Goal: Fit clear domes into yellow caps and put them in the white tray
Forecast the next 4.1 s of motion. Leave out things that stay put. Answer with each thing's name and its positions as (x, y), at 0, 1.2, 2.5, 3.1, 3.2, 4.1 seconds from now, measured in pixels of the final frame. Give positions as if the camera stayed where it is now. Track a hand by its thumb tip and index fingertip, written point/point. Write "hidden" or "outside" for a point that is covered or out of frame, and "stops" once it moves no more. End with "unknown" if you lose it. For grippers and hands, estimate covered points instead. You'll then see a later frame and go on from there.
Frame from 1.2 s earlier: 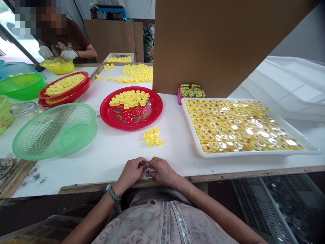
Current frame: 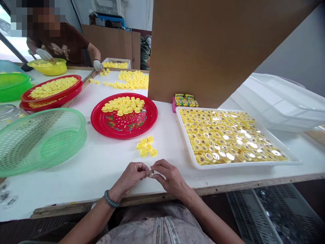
yellow plastic cap: (144, 153) (145, 156) (146, 156) (150, 162) (150, 162) (152, 166)
clear printed dome: (152, 174) (160, 169) (160, 168) (157, 161) (155, 160) (150, 163)
left hand: (150, 173)/(150, 174) (140, 161)/(143, 153) (134, 157)/(136, 152) (144, 167)/(147, 159) (146, 165)/(149, 157) (147, 165)/(150, 158)
right hand: (155, 175)/(150, 170) (158, 174)/(157, 167) (160, 172)/(158, 165) (158, 165)/(155, 159) (157, 164)/(152, 158) (154, 168)/(149, 164)

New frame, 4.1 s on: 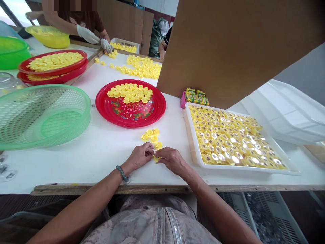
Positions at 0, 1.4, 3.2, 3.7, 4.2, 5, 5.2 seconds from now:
yellow plastic cap: (157, 158) (165, 166) (250, 132) hidden hidden hidden hidden
clear printed dome: (155, 155) (166, 164) (252, 131) hidden hidden hidden hidden
clear printed dome: hidden hidden hidden hidden hidden (141, 174) (154, 168)
left hand: (152, 157)/(155, 150) (146, 152)/(148, 146) unknown
right hand: (159, 160)/(154, 156) (165, 168)/(164, 162) (247, 133)/(250, 130) (251, 134)/(251, 130) (236, 138)/(228, 133) (142, 175)/(142, 178) (154, 169)/(151, 166)

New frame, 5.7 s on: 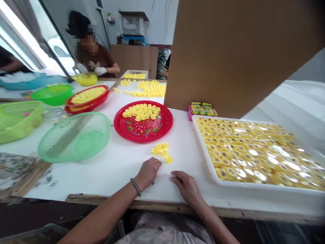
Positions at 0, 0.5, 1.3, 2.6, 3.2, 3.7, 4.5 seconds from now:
yellow plastic cap: (169, 160) (169, 160) (169, 158) (168, 160) (168, 160) (168, 160) (168, 167)
clear printed dome: (174, 178) (172, 179) (177, 164) (167, 152) (169, 156) (168, 159) (168, 166)
left hand: (158, 165)/(162, 167) (150, 139)/(154, 136) (166, 160)/(168, 158) (170, 155)/(166, 150) (166, 158)/(164, 152) (165, 164)/(166, 160) (171, 163)/(166, 161)
right hand: (173, 177)/(170, 174) (172, 180)/(169, 175) (175, 169)/(175, 159) (172, 163)/(169, 149) (172, 160)/(167, 153) (173, 161)/(167, 156) (171, 167)/(168, 165)

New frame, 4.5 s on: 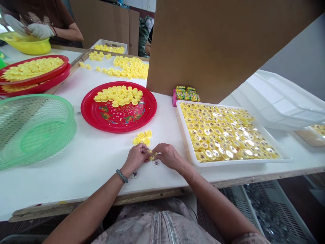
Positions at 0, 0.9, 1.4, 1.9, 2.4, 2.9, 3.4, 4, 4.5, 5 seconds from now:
yellow plastic cap: (152, 157) (212, 133) (261, 125) hidden hidden hidden hidden hidden hidden hidden
yellow plastic cap: (136, 141) (136, 141) (136, 141) (136, 141) (136, 141) (136, 141) (136, 141) (136, 141) (139, 139) (147, 158)
clear printed dome: (152, 155) (208, 132) (259, 124) hidden hidden hidden hidden hidden hidden hidden
clear printed dome: (156, 163) (156, 163) (156, 163) (156, 163) (159, 166) (162, 169) (160, 159) (153, 157) (155, 158) (152, 159)
right hand: (155, 156)/(152, 154) (206, 137)/(207, 130) (257, 122)/(258, 121) (256, 122)/(254, 116) (157, 169)/(154, 168) (160, 172)/(161, 168) (163, 161)/(163, 161) (154, 160)/(150, 152) (152, 161)/(152, 154) (154, 160)/(147, 156)

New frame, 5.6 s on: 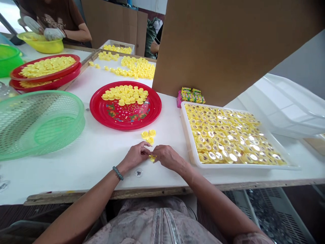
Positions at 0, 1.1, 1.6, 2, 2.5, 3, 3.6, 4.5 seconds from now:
yellow plastic cap: (152, 158) hidden (265, 134) hidden hidden hidden hidden hidden
clear printed dome: (152, 155) hidden (276, 133) hidden hidden hidden hidden hidden
clear printed dome: (139, 174) (139, 174) (139, 174) (139, 174) (139, 174) (141, 177) (141, 177) (151, 158)
right hand: (155, 159)/(152, 160) (170, 168)/(171, 167) (265, 135)/(267, 132) (263, 134)/(262, 131) (170, 163)/(163, 165) (143, 174)/(142, 176) (145, 176)/(142, 178) (155, 156)/(153, 158)

